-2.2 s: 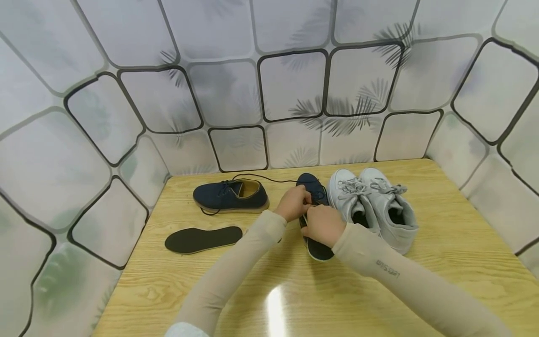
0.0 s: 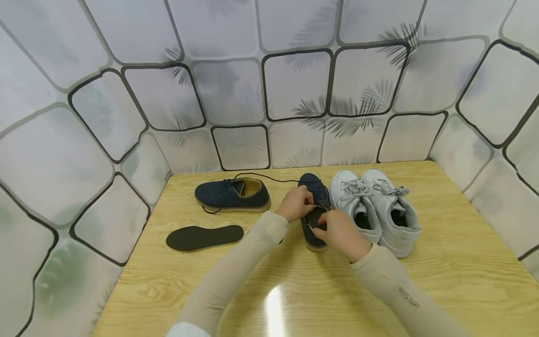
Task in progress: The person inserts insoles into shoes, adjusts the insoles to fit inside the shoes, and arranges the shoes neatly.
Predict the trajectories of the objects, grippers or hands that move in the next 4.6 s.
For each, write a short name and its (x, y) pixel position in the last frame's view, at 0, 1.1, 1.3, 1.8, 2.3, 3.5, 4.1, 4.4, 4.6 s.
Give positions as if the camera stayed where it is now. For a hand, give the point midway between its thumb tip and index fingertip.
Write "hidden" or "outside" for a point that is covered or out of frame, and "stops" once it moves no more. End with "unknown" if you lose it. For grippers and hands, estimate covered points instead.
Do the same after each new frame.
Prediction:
navy blue shoe: (232, 195) (232, 195) (232, 195) (232, 195) (232, 195) (243, 195) (265, 201) (272, 203) (275, 203)
left hand: (312, 207) (313, 206) (314, 207) (313, 207) (313, 207) (270, 205) (282, 225) (286, 226) (289, 226)
right hand: (314, 229) (321, 220) (321, 219) (317, 223) (314, 224) (313, 235) stops

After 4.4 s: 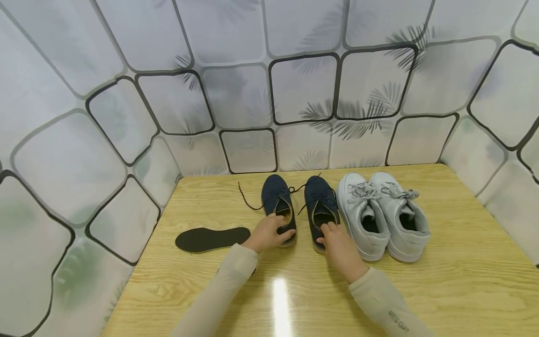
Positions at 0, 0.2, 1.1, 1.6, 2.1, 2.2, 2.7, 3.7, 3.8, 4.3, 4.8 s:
navy blue shoe: (278, 205) (281, 205) (289, 207) stops
black insole: (212, 239) (212, 239) (212, 239) (212, 239) (212, 239) (212, 239) (215, 237) (284, 233) (287, 232) (304, 223) (303, 232)
left hand: (292, 229) (295, 228) (302, 235) (304, 234) (284, 222) (264, 218) (218, 237) (276, 224) (274, 220) (277, 223) (285, 232)
right hand: (319, 236) (319, 237) (319, 236) (319, 237) (319, 236) (319, 237) (319, 237) (306, 229) (310, 227) (327, 222) (324, 223)

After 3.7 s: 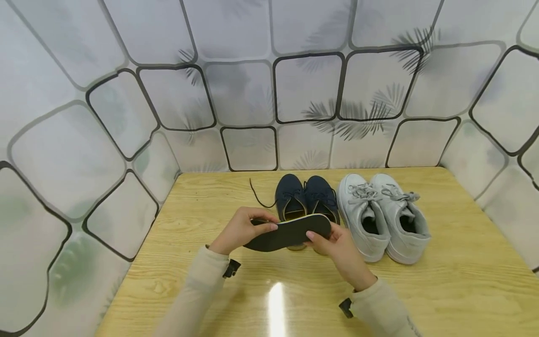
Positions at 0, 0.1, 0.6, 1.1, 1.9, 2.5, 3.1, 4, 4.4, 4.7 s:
black insole: (287, 233) (290, 232) (307, 223) (307, 233) (319, 202) (334, 248) (322, 249) (300, 238) (301, 245) (301, 254)
left hand: (277, 223) (275, 219) (278, 222) (286, 232) (301, 201) (294, 206) stops
right hand: (308, 229) (312, 227) (329, 223) (326, 224) (326, 217) (325, 225) (312, 233) (290, 218) (287, 225) (288, 238)

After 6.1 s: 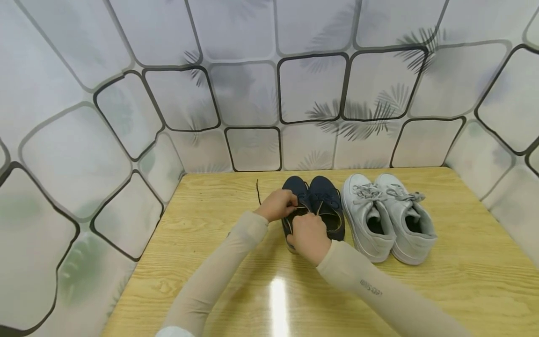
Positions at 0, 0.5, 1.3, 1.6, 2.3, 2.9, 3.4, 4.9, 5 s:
left hand: (296, 208) (296, 208) (296, 209) (295, 210) (297, 210) (283, 200) (284, 203) (293, 184) (294, 184)
right hand: (295, 235) (297, 237) (295, 219) (295, 223) (294, 228) (303, 204) (308, 192) (298, 185) (297, 190)

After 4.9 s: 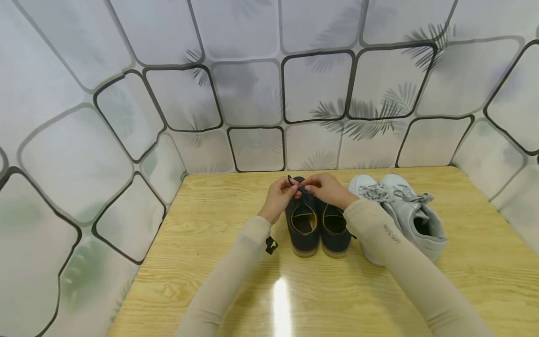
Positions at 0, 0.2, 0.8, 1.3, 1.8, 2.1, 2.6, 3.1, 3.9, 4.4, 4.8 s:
left hand: (298, 185) (299, 186) (297, 190) (297, 191) (281, 203) (275, 196) (289, 212) (295, 195) (304, 195) (301, 193) (300, 190)
right hand: (303, 187) (302, 192) (300, 192) (319, 166) (370, 187) (353, 184) (313, 202) (303, 198) (296, 189) (304, 191) (302, 192)

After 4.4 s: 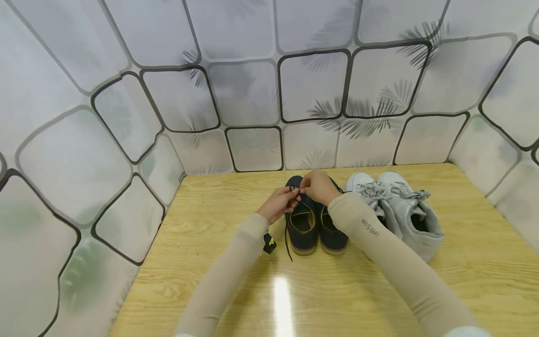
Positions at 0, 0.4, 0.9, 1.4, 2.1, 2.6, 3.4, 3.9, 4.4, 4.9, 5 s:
navy blue shoe: (329, 222) (329, 222) (329, 222) (329, 222) (329, 222) (329, 222) (329, 222) (329, 222) (343, 214) stops
left hand: (299, 192) (298, 189) (300, 193) (299, 195) (296, 194) (293, 194) (280, 207) (304, 196) unknown
right hand: (302, 190) (300, 190) (300, 195) (300, 195) (302, 197) (313, 194) (333, 191) (340, 187) (338, 193) stops

